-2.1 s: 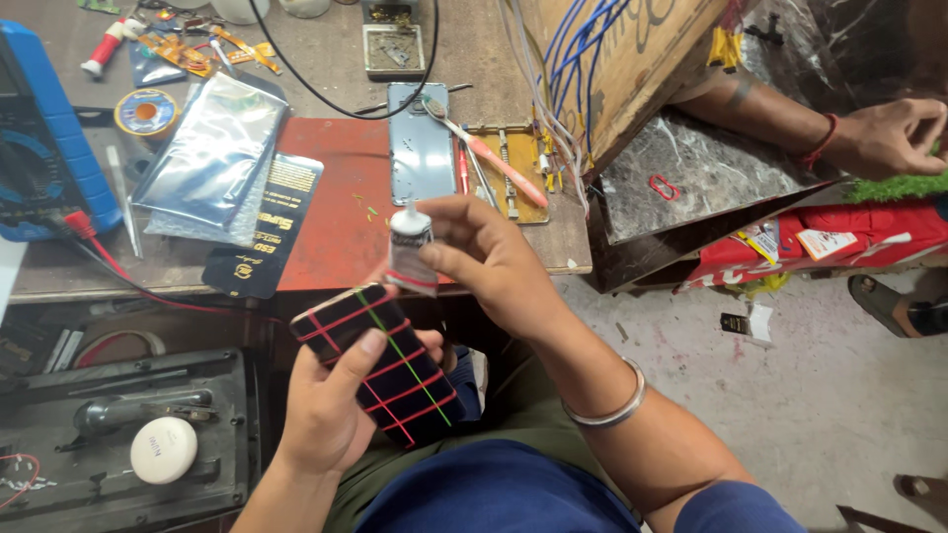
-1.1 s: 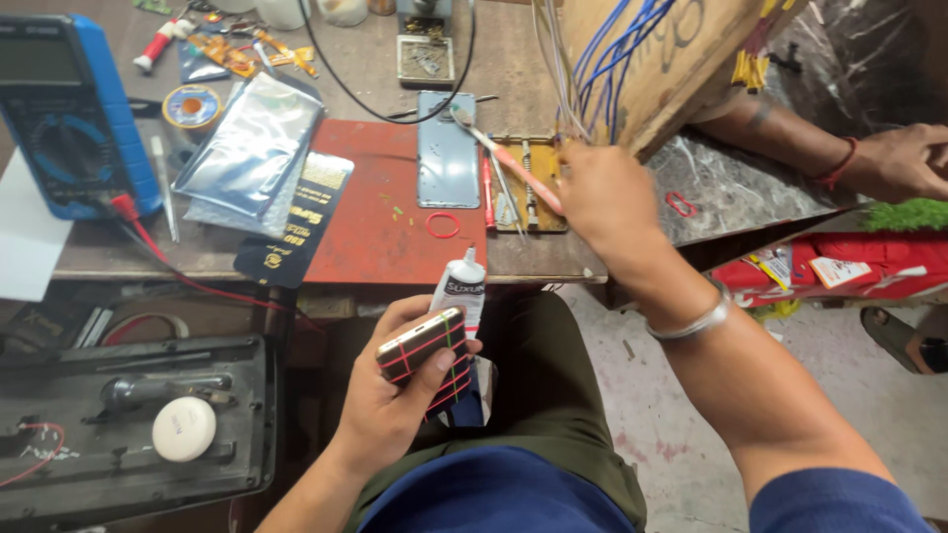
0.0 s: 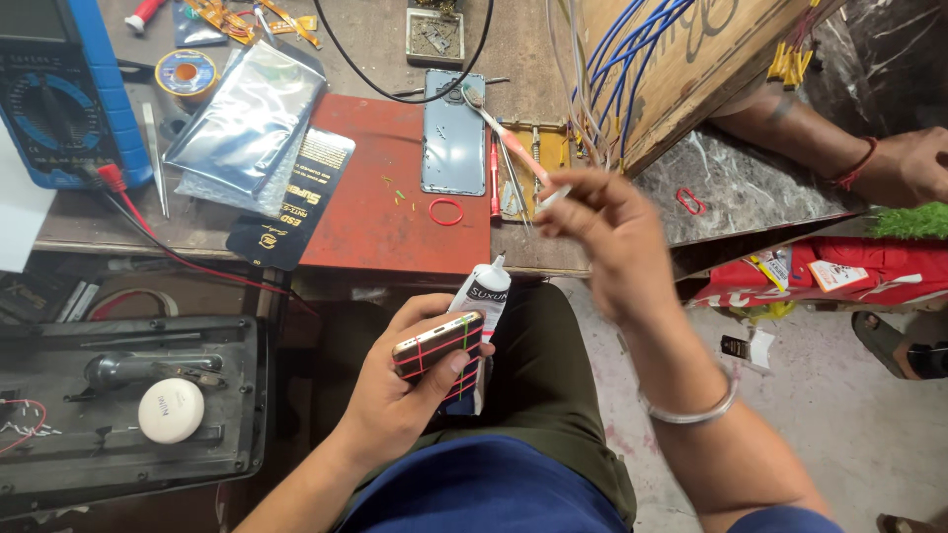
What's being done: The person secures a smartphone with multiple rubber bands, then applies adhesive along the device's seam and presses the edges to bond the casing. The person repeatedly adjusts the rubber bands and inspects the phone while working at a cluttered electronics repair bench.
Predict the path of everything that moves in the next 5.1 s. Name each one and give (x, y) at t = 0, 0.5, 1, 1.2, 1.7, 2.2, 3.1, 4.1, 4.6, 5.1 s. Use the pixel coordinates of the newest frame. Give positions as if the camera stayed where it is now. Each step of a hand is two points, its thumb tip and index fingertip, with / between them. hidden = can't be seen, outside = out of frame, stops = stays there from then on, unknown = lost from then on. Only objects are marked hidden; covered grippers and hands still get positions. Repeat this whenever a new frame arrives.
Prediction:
black smartphone wrapped in rubber bands: (441, 360) (439, 365) (440, 371) (442, 371) (439, 374) (425, 365) (440, 367) (435, 384) (435, 406) (431, 428)
white and black adhesive tube: (483, 302) (480, 307) (484, 310) (483, 310) (483, 304) (576, 172) (566, 167) stops
small white adhesive cap: (552, 198) (517, 237) (517, 240) (515, 242) (507, 238) (525, 132) (537, 118) stops
left hand: (463, 357)/(482, 327) (460, 359)/(479, 327) (461, 362)/(474, 323) (463, 363)/(472, 325) (460, 358)/(470, 318) (440, 331)/(454, 292) (461, 362)/(483, 331) (441, 356)/(475, 318) (416, 336)/(466, 341) (408, 346)/(467, 372)
right hand: (558, 203)/(555, 175) (529, 246)/(514, 222) (529, 249)/(509, 222) (524, 255)/(508, 219) (507, 278)/(496, 244) (569, 179)/(581, 143) (517, 302)/(502, 267) (525, 281)/(493, 258) (490, 301)/(487, 237) (466, 337)/(467, 282)

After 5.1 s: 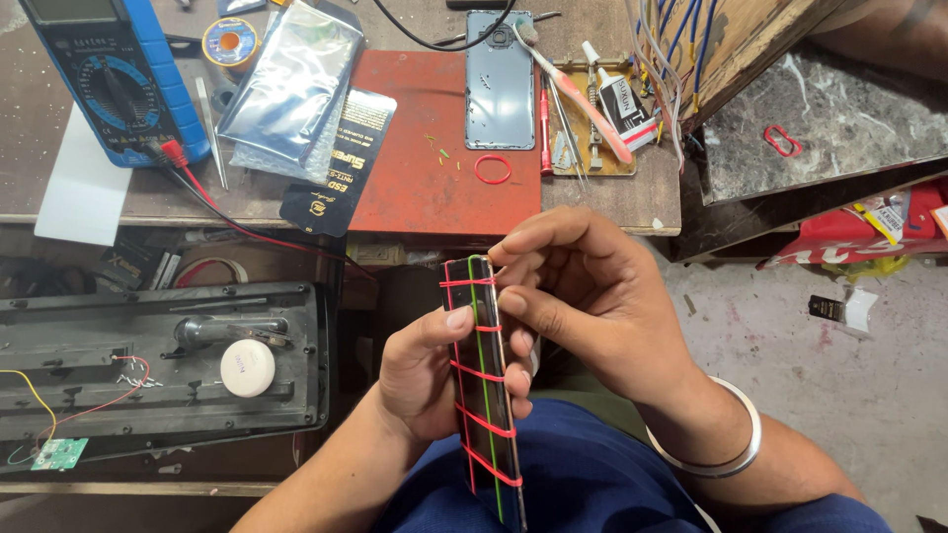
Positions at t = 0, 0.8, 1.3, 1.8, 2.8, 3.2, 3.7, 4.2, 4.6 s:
left hand: (458, 310)/(518, 337) (482, 330)/(533, 321) (484, 331)/(527, 324) (467, 329)/(523, 339) (484, 334)/(527, 316) (484, 330)/(517, 303) (454, 308)/(517, 308) (446, 300)/(482, 299) (455, 296)/(498, 302)
right hand: (516, 301)/(515, 244) (534, 275)/(540, 247) (532, 275)/(541, 255) (537, 287)/(541, 260) (537, 283)/(550, 265) (529, 285)/(545, 258) (526, 262)/(521, 243) (547, 247)/(551, 254) (520, 284)/(494, 231)

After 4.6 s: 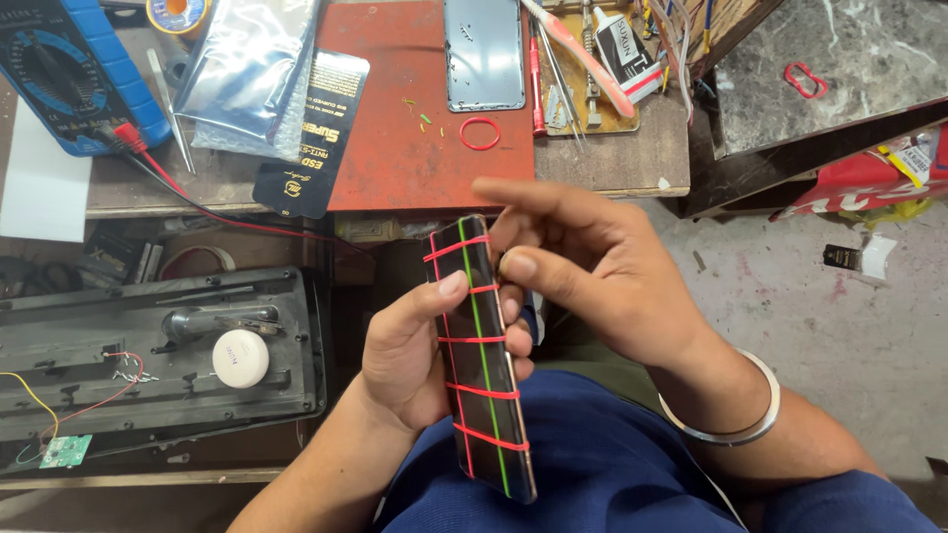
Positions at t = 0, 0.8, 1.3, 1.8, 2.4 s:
black smartphone wrapped in rubber bands: (480, 357) (484, 362) (484, 366) (482, 374) (460, 306)
left hand: (449, 274)/(496, 278) (463, 275)/(512, 299) (462, 278)/(510, 295) (459, 282)/(515, 288) (409, 234)/(445, 221)
right hand: (516, 259)/(485, 204) (509, 261)/(489, 217) (507, 262)/(487, 223) (530, 242)/(493, 225) (551, 282)/(600, 279)

